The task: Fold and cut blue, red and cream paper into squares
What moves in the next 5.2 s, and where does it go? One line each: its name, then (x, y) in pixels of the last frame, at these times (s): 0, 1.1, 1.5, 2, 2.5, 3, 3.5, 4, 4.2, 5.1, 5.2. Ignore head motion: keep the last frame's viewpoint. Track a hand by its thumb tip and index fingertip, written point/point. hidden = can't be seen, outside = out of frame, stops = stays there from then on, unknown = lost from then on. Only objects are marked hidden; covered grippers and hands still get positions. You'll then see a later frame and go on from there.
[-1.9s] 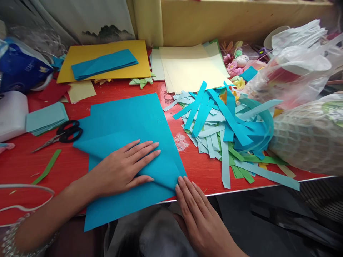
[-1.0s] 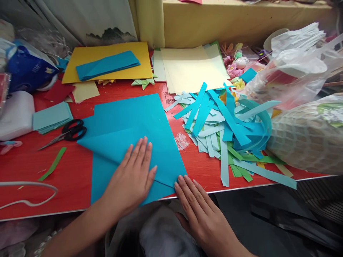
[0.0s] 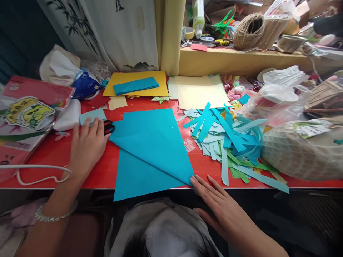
creased blue paper sheet: (150, 146) (151, 152) (151, 152) (150, 151) (151, 150) (164, 163) (138, 136) (134, 130) stops
black-handled scissors: (106, 128) (187, 179) (192, 171) (232, 163) (235, 160) (236, 156) (215, 158) (182, 143) (181, 142) (186, 146) (186, 147)
left hand: (113, 135)/(108, 119) (194, 216)/(195, 213) (214, 230)/(230, 210) (174, 178)/(187, 167) (171, 178)/(177, 169) (144, 163)/(154, 160) (125, 123)/(124, 115) (105, 115)/(101, 105) (103, 121)/(102, 110) unknown
right hand: (198, 206)/(189, 182) (199, 180)/(199, 190) unknown

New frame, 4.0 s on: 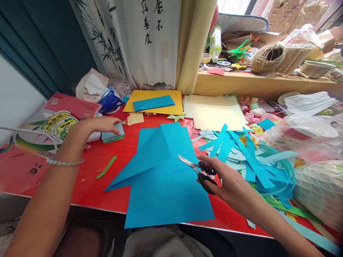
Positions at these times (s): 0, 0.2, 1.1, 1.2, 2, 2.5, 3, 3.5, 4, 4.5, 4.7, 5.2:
creased blue paper sheet: (153, 153) (153, 153) (153, 153) (153, 153) (153, 153) (150, 153) (122, 112) (157, 162) (161, 166) stops
black-handled scissors: (199, 170) (197, 168) (203, 173) (202, 174) (214, 168) (229, 163) (232, 163) (232, 162) (228, 160) (225, 160) (225, 160) (230, 158)
stack of wide blue paper strips: (154, 104) (154, 104) (154, 104) (154, 104) (154, 104) (154, 104) (154, 104) (154, 104) (158, 102) (152, 85) (151, 84) (158, 102)
right hand: (200, 176)/(195, 160) (199, 174)/(194, 160) (204, 179)/(199, 167) (204, 180)/(199, 167) (216, 174)/(213, 158) (230, 169)/(231, 156) (230, 169)/(233, 153) (231, 167)/(233, 150) (231, 166)/(233, 151) (227, 167)/(228, 150) (227, 167)/(227, 151) (231, 164)/(234, 149)

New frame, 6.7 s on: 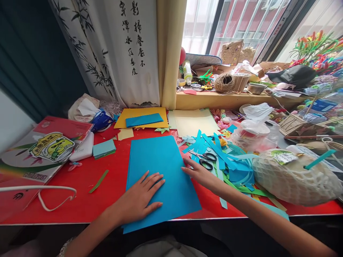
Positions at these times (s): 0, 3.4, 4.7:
creased blue paper sheet: (158, 178) (194, 127) (196, 126)
flat blue paper sheet: (166, 182) (196, 128) hidden
red paper square: (109, 133) (109, 133) (132, 121)
left hand: (160, 205)/(167, 180) (111, 151)/(109, 140) (130, 123)/(131, 123)
right hand: (181, 167)/(179, 158) (204, 116)/(207, 113) (158, 114)/(159, 115)

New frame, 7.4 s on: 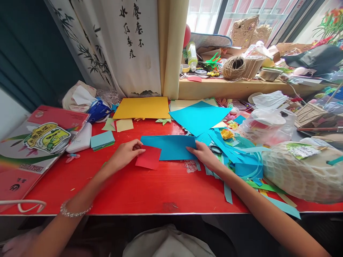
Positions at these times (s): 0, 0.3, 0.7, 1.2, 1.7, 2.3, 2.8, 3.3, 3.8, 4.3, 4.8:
stack of wide blue paper strips: (168, 147) (168, 149) (166, 149) (165, 144) (165, 145) (176, 136) (184, 140) (186, 143) (188, 142) (186, 143) (184, 147)
red paper square: (148, 157) (147, 152) (147, 153) (147, 151) (147, 152) (153, 144) (168, 148) (168, 149) (172, 146) (172, 148) (168, 152)
left hand: (146, 150)/(142, 150) (146, 146)/(140, 148) (145, 145)/(142, 142) (140, 146)/(139, 145) (141, 148)/(141, 147) (147, 144)/(142, 150) (161, 148)/(157, 154) (161, 146)/(157, 156) (163, 153)/(164, 150) (165, 154)/(163, 147) (161, 150)/(157, 150)
right hand: (187, 148)/(184, 147) (185, 150)/(182, 146) (186, 149)/(182, 143) (184, 149)/(180, 144) (184, 149)/(181, 148) (213, 131)/(184, 136) (177, 150)/(175, 158) (176, 153)/(172, 158) (179, 151)/(176, 157) (178, 153)/(174, 157) (174, 156)/(171, 163)

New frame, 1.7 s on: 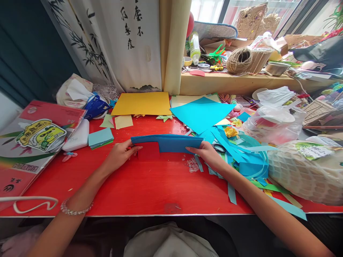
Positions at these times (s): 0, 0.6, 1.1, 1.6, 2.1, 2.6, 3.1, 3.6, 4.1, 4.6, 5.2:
stack of wide blue paper strips: (167, 143) (178, 134) (187, 138) (189, 141) (192, 140) (189, 142) (187, 146) (186, 148) (187, 149) (187, 147) (180, 144)
red paper square: (147, 151) (154, 143) (170, 147) (170, 148) (174, 145) (175, 146) (170, 151) (167, 152) (167, 153) (169, 151) (164, 150)
left hand: (142, 146)/(142, 145) (148, 143)/(143, 149) (163, 147)/(159, 153) (163, 145)/(158, 155) (166, 152)/(166, 149) (167, 153)/(165, 145) (162, 149)/(158, 148) (157, 146)/(155, 148) (158, 148)/(156, 150) (161, 148)/(157, 144) (161, 151)/(154, 156)
right hand: (187, 147)/(183, 146) (220, 130)/(188, 134) (181, 149)/(177, 158) (179, 152)/(174, 157) (182, 150)/(179, 156) (181, 152)/(177, 156) (177, 155)/(174, 163) (176, 156)/(173, 165) (175, 158)/(171, 163) (177, 155)/(174, 164) (177, 156)/(176, 166)

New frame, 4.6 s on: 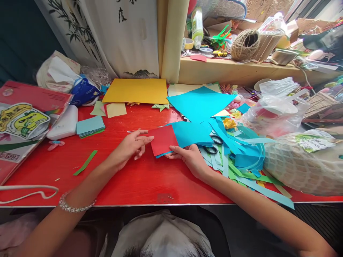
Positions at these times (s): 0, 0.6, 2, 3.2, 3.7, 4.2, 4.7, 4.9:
stack of wide blue paper strips: (183, 136) (175, 133) (156, 134) (186, 132) (184, 132) (186, 129) stops
red paper square: (163, 141) (158, 140) (134, 139) (160, 141) stops
left hand: (155, 138)/(150, 133) (155, 140)/(146, 146) (131, 140)/(121, 147) (157, 143)/(157, 145) (158, 143)/(156, 145) (159, 144)/(155, 146) stops
right hand: (171, 145)/(168, 154) (171, 146)/(170, 156) (184, 134)/(179, 125) (173, 146)/(170, 152) stops

